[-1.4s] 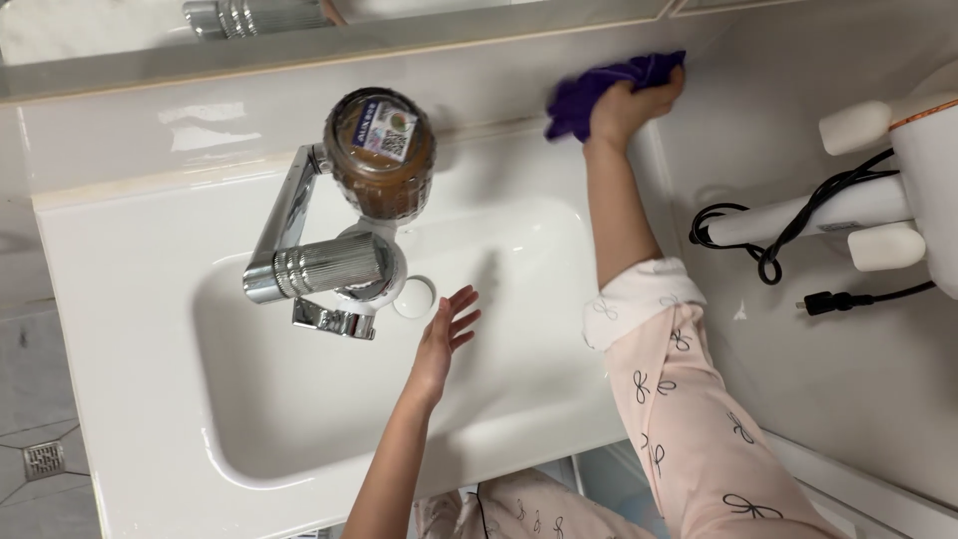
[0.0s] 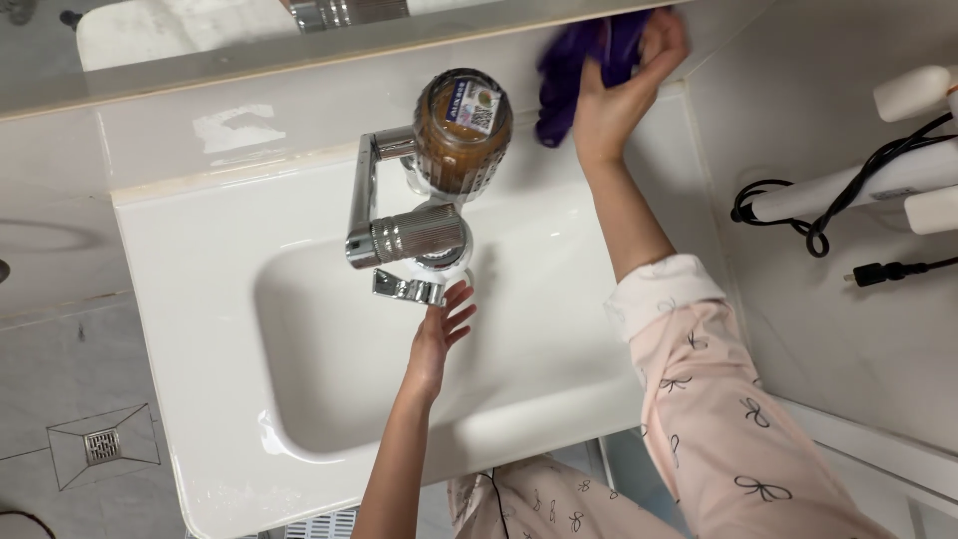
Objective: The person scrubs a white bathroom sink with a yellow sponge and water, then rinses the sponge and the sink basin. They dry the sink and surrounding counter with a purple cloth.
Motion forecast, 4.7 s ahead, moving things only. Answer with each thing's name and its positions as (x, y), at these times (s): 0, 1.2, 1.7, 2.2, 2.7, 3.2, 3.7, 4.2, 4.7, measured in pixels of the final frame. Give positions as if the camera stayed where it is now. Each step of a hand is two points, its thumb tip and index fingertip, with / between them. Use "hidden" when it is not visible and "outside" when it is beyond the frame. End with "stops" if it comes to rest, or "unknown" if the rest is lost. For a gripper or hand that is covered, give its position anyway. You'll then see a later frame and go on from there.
purple cloth: (581, 63) (503, 104) (536, 161) (502, 192) (552, 150) (857, 22) (756, 207) (652, 333) (709, 323)
white hair dryer with black nozzle: (898, 178) (898, 178) (898, 178) (898, 178) (898, 178) (898, 178) (898, 178) outside outside
left hand: (434, 297)/(463, 285) (458, 255)/(468, 242) (437, 282)/(442, 262) (431, 277)/(438, 264) (462, 278)/(473, 266) (485, 280)/(497, 271) (544, 296)/(552, 276) (803, 221)/(818, 137) (796, 212)/(798, 156)
right hand: (593, 59)/(649, 18) (524, 80)/(540, 53) (481, 200)/(472, 178) (477, 234)/(462, 215) (568, 170)/(565, 135) (780, 32)/outside (692, 213)/(703, 202) (677, 355)/(679, 311) (721, 341)/(749, 301)

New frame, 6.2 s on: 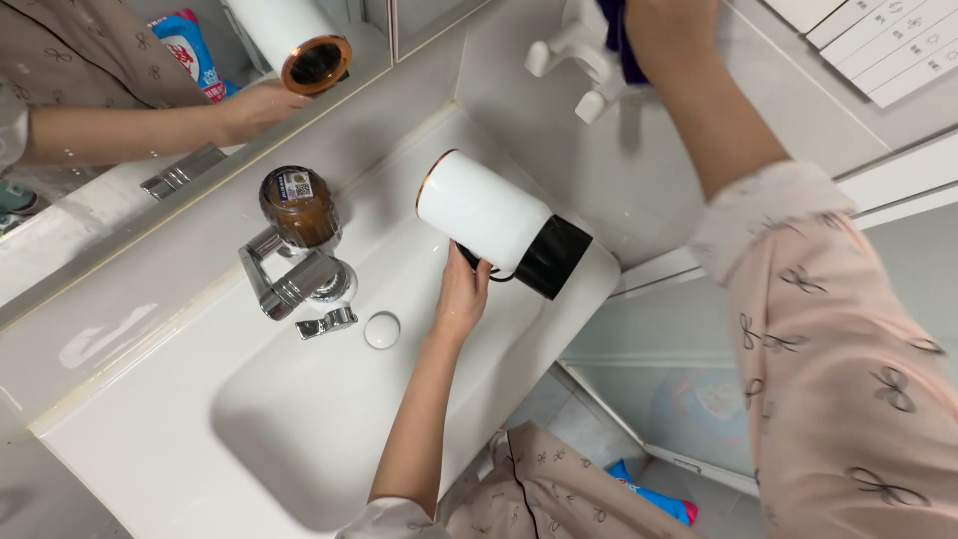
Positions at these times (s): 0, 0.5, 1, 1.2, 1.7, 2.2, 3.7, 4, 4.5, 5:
purple cloth: hidden hidden (559, 29) (624, 42) (676, 58) (563, 15) (543, 67) (618, 159) (563, 53) (526, 184)
white hair dryer with black nozzle: (497, 220) (497, 218) (492, 221) (494, 218) (492, 213) (496, 211) (467, 192) (462, 189) (462, 200) (460, 225)
left hand: (487, 254)/(463, 217) (488, 257)/(466, 217) (485, 258)/(463, 220) (487, 255)/(464, 217) (488, 256)/(467, 219) (494, 250)/(468, 215) (469, 234)/(446, 206) (468, 235)/(447, 208) (464, 239)/(441, 210) (462, 260)/(441, 235)

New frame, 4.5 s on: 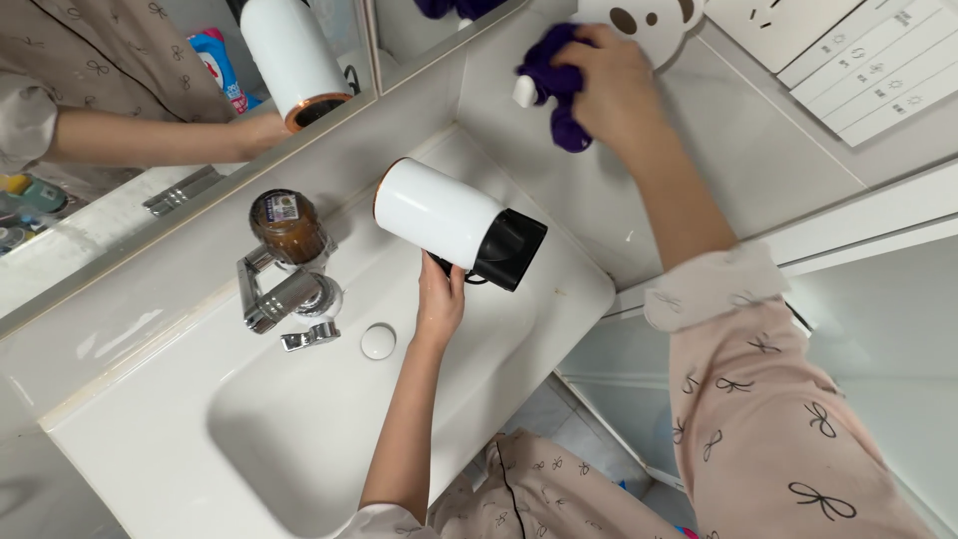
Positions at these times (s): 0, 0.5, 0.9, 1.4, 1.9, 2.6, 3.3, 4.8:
purple cloth: (555, 81) (523, 204) (568, 34) (517, 147) (558, 201) (589, 237) (635, 206) (650, 256)
white hair dryer with black nozzle: (452, 220) (454, 244) (451, 276) (457, 290) (475, 255) (593, 73) (581, 102) (588, 107)
left hand: (460, 256)/(439, 228) (457, 276)/(438, 251) (458, 306)/(444, 289) (461, 319)/(447, 299) (483, 288)/(472, 263) (555, 147)/(541, 120) (550, 157)/(543, 124) (529, 267)/(512, 243)
right hand: (587, 96)/(559, 66) (524, 208)/(541, 191) (486, 39)/(511, 1) (528, 173)/(520, 146) (553, 228)/(545, 209) (597, 276)/(592, 250) (637, 238)/(634, 218) (658, 281)/(647, 255)

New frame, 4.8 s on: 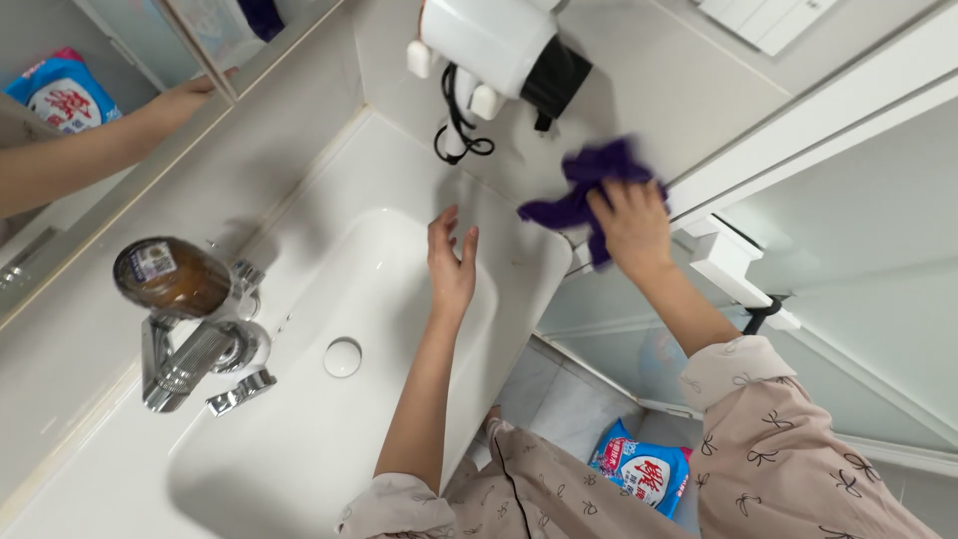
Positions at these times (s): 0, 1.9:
purple cloth: (596, 192) outside
left hand: (475, 228)/(453, 207) outside
right hand: (608, 215)/(593, 190) outside

